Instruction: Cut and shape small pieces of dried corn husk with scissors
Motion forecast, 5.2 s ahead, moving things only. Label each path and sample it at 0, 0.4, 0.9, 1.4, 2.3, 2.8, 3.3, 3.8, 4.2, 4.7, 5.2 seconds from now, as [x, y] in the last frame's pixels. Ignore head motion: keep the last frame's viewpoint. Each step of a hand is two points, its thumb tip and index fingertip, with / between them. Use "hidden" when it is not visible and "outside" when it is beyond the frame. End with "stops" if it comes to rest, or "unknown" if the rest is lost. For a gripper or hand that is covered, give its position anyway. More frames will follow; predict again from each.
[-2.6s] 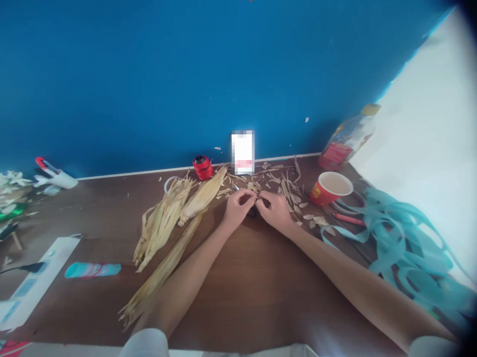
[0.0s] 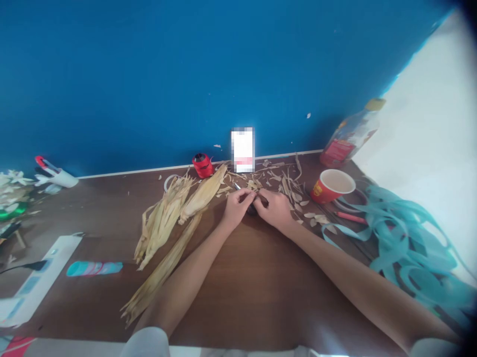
left hand: [254, 195]/[255, 197] [249, 193]/[255, 198] [253, 194]/[254, 191] [253, 193]/[254, 192] [251, 197]/[255, 200] [249, 199]/[249, 207] stops
right hand: [257, 198]/[258, 203] [257, 199]/[257, 203] [256, 196]/[253, 198] [260, 194]/[256, 193] [259, 195]/[256, 195] [256, 197]/[253, 195] [258, 196]/[254, 197] [257, 198]/[253, 196] [256, 197]/[254, 197] [257, 197]/[255, 199] [259, 199]/[254, 195]

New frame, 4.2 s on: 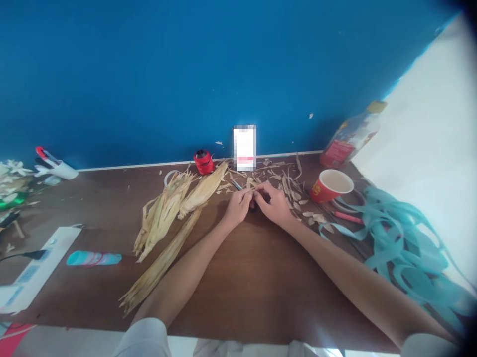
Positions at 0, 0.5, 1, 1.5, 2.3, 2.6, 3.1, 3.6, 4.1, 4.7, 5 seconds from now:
left hand: [251, 193]/[251, 204] [254, 195]/[256, 202] [251, 195]/[253, 202] [252, 196]/[254, 203] [250, 195]/[253, 201] [246, 194]/[247, 202] [251, 194]/[257, 199] [253, 193]/[259, 189] [257, 194]/[258, 185] [254, 192]/[254, 194] [252, 190]/[253, 193]

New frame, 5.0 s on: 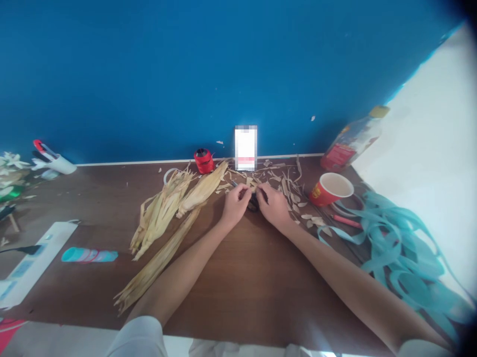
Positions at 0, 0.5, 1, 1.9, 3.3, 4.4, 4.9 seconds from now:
right hand: [260, 192]/[255, 191] [258, 195]/[254, 199] [259, 194]/[257, 199] stops

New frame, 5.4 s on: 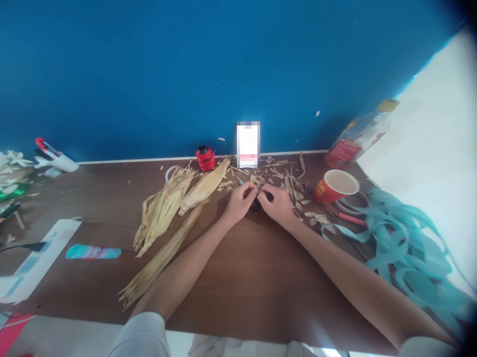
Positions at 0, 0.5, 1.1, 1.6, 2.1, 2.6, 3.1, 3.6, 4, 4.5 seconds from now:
right hand: [262, 193]/[263, 200] [261, 194]/[264, 201] [261, 191]/[262, 198] [259, 193]/[261, 200] [259, 191]/[260, 199] [261, 193]/[261, 200] [261, 190]/[260, 196] [263, 187]/[260, 188] [260, 188]/[258, 188] [261, 189]/[256, 190]

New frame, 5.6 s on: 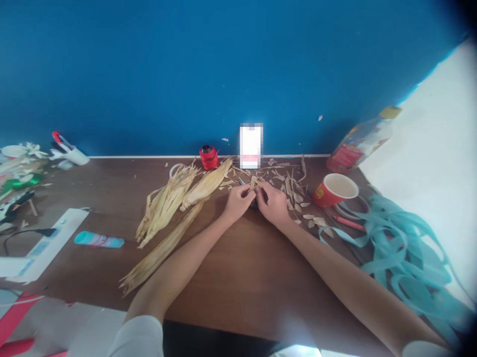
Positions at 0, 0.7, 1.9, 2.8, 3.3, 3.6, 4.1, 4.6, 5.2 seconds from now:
left hand: [253, 192]/[252, 200] [252, 191]/[252, 197] [252, 195]/[253, 199] [256, 201]/[263, 186] [257, 200]/[263, 196] [259, 202]/[261, 202] [258, 201]/[260, 202] [256, 201]/[255, 206] [257, 201]/[261, 204]
right hand: [259, 191]/[256, 191] [258, 192]/[254, 189] [259, 196]/[253, 190] [264, 200]/[264, 194] [265, 198]/[264, 193] [268, 199]/[263, 193] [267, 199]/[261, 193] stops

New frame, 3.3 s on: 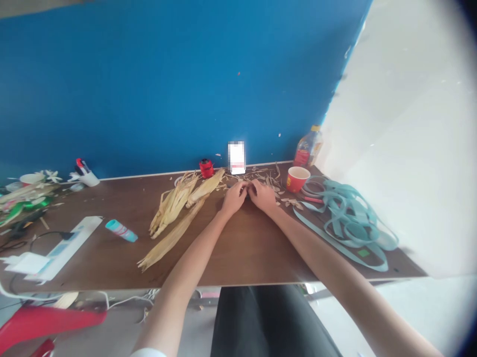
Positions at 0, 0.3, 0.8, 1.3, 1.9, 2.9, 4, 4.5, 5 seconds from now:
left hand: [245, 189]/[249, 186] [246, 191]/[249, 192] [246, 191]/[248, 193] stops

